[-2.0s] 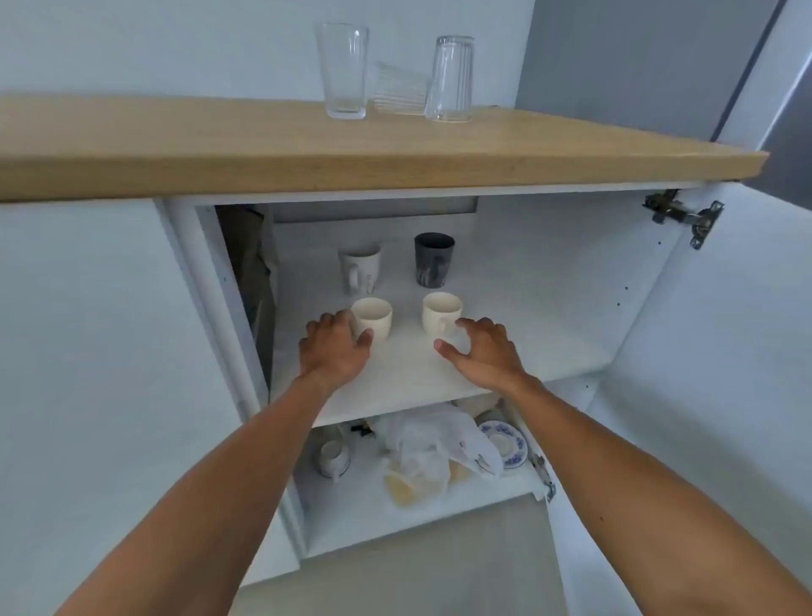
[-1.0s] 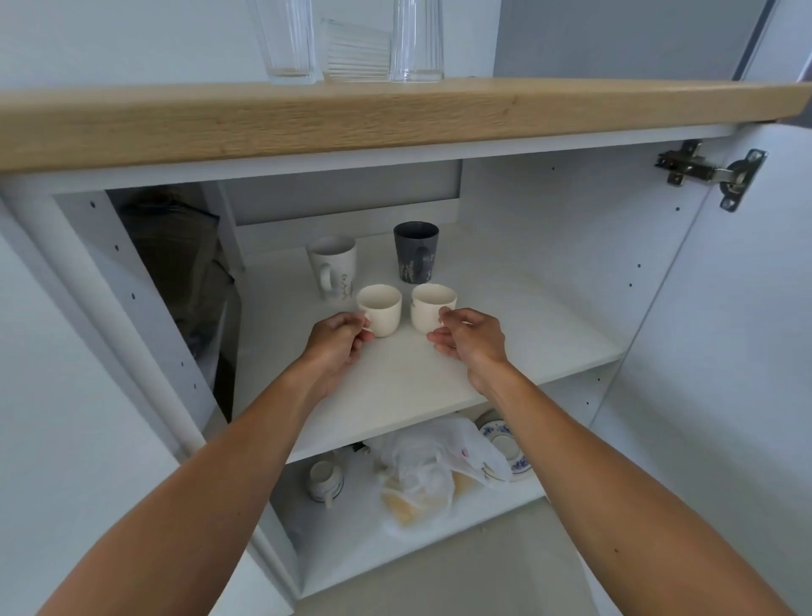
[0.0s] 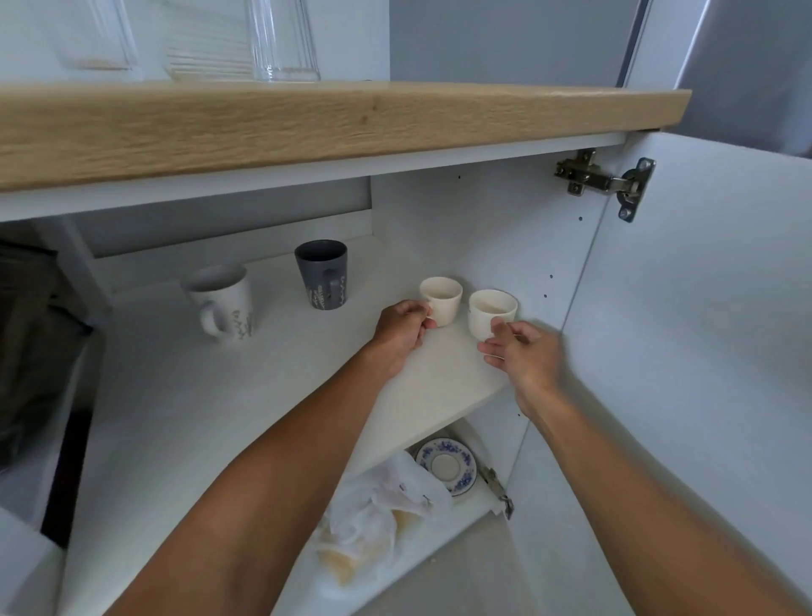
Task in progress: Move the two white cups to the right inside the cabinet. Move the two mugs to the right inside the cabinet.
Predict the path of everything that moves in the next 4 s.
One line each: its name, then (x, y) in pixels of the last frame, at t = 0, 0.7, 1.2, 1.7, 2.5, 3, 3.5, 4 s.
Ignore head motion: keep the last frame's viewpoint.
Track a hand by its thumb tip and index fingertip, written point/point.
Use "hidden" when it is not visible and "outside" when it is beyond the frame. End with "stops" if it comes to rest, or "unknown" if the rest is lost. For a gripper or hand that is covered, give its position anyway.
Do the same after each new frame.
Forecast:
white patterned mug: (221, 302) (221, 302) (221, 302) (221, 302) (221, 302) (225, 295) (295, 271) (347, 258)
dark grey mug: (322, 273) (322, 273) (322, 273) (322, 273) (322, 273) (322, 273) (403, 258) (426, 255)
left hand: (424, 312)/(432, 312) (435, 300)/(434, 307) (413, 303)/(407, 308) (310, 348)/(301, 341) (216, 334)/(201, 324) (210, 311)/(223, 323) (269, 283)/(283, 294) (324, 268)/(331, 279)
right hand: (497, 321)/(493, 332) (474, 318)/(475, 334) (476, 332)/(483, 344) (388, 336)/(404, 332) (316, 300)/(331, 297) (333, 274)/(326, 296) (398, 276)/(389, 282) (408, 274)/(400, 282)

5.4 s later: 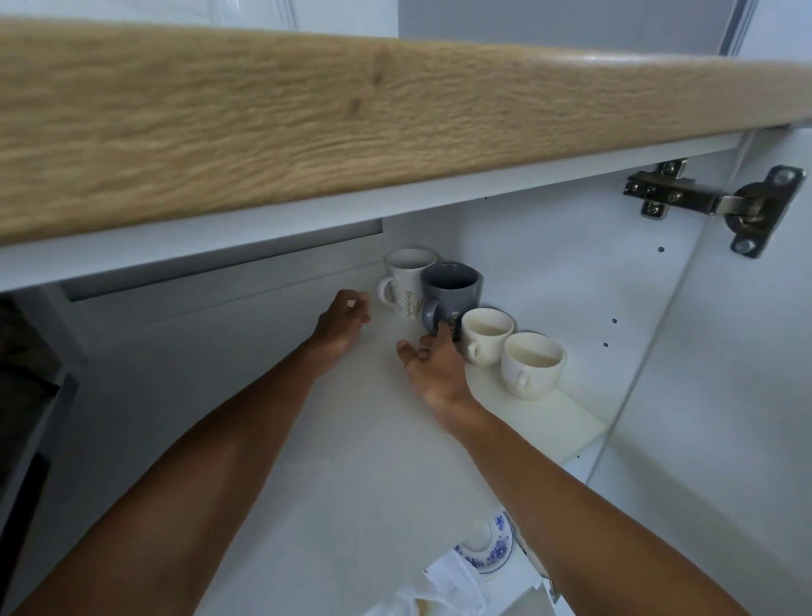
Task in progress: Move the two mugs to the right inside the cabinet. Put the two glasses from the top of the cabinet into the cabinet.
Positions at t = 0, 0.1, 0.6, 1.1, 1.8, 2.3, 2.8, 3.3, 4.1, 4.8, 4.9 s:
clear ribbed glass: (254, 14) (254, 14) (254, 14) (254, 14) (254, 14) (254, 14) (254, 14) (251, 17) outside outside outside
left hand: (364, 292)/(364, 301) (355, 309)/(354, 310) (298, 405)/(279, 368) outside/(231, 510) unknown
right hand: (400, 342)/(429, 324) (399, 348)/(432, 323) (390, 417)/(442, 352) outside/(487, 454) unknown

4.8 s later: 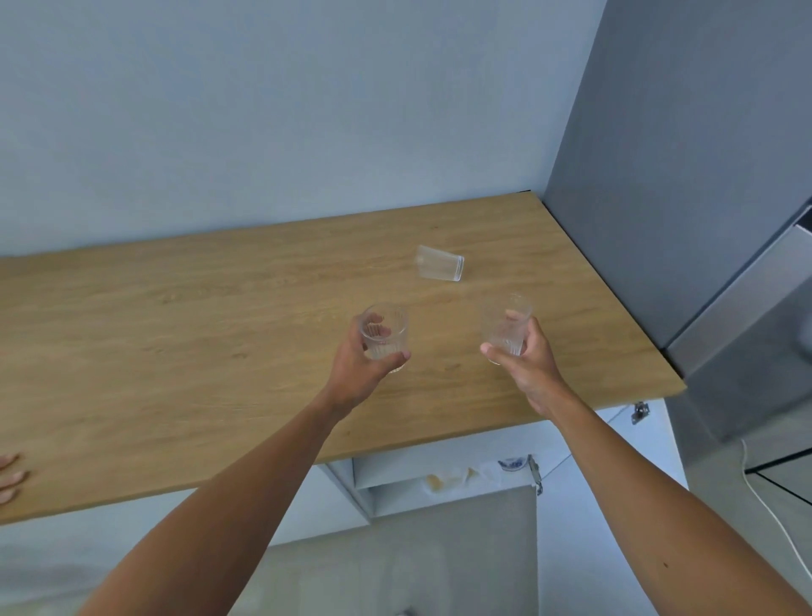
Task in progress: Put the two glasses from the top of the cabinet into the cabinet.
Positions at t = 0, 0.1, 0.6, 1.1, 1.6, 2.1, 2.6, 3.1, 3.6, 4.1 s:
clear ribbed glass: (384, 334) (393, 347) (418, 478) (420, 506) (441, 433) (454, 404) (461, 378) (467, 374) (467, 394) (467, 394)
clear ribbed glass: (506, 325) (515, 338) (550, 461) (516, 501) (510, 434) (506, 402) (503, 374) (501, 371) (498, 390) (498, 390)
left hand: (409, 355)/(384, 322) (418, 371)/(392, 336) (453, 511)/(414, 456) (442, 534)/(416, 490) (458, 450)/(440, 422) (468, 414)/(454, 393) (472, 391)/(459, 370) (480, 390)/(461, 360) (466, 413)/(443, 381) (456, 487)/(430, 441)
right hand: (482, 349)/(501, 319) (490, 362)/(507, 331) (517, 486)/(537, 443) (485, 517)/(508, 491) (490, 441)/(508, 428) (491, 407)/(506, 398) (489, 381)/(503, 370) (483, 381)/(502, 368) (481, 412)/(504, 388) (490, 506)/(522, 461)

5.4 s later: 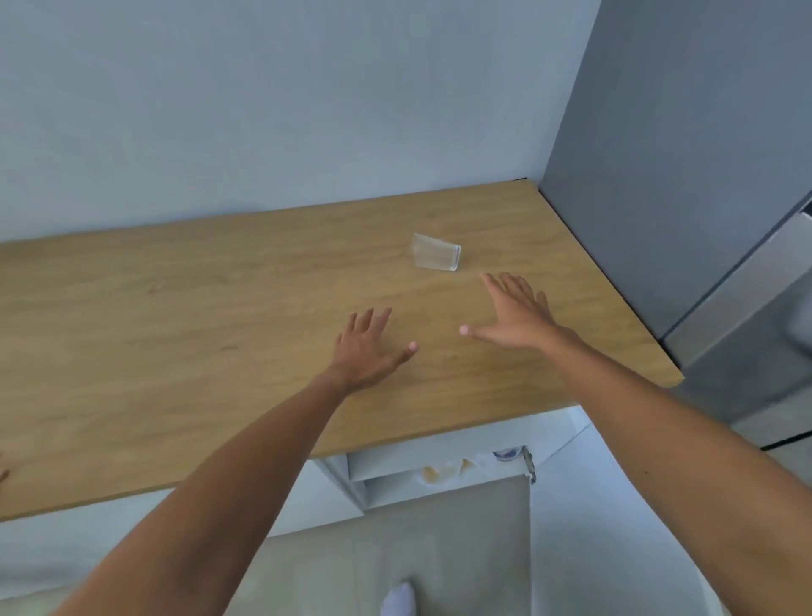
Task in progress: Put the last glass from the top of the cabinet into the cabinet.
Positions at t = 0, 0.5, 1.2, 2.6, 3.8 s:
clear ribbed glass: (436, 253) (436, 253) (444, 258) (499, 519) (442, 387)
left hand: (415, 345)/(387, 307) (394, 332)/(375, 299) (395, 331)/(375, 298) (410, 530)/(388, 473) (406, 419)/(392, 392)
right hand: (462, 329)/(487, 269) (424, 282)/(434, 230) (436, 275)/(451, 243) (467, 538)/(502, 509) (427, 396)/(445, 383)

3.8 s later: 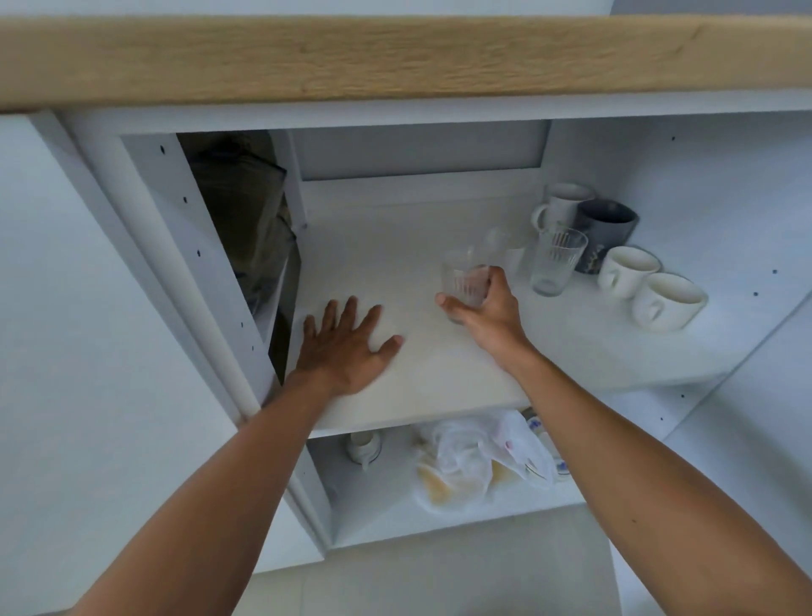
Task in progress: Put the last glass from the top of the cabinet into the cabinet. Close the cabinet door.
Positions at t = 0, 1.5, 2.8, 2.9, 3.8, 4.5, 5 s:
clear ribbed glass: (466, 285) (449, 270) (449, 270) (449, 270) (449, 270) (449, 270) hidden
white cabinet door: (749, 457) (749, 457) (749, 457) (749, 457) outside (639, 501) (605, 416)
left hand: (399, 338)/(378, 303) (398, 365)/(375, 328) unknown
right hand: (439, 297)/(471, 282) (462, 352)/(495, 308) unknown

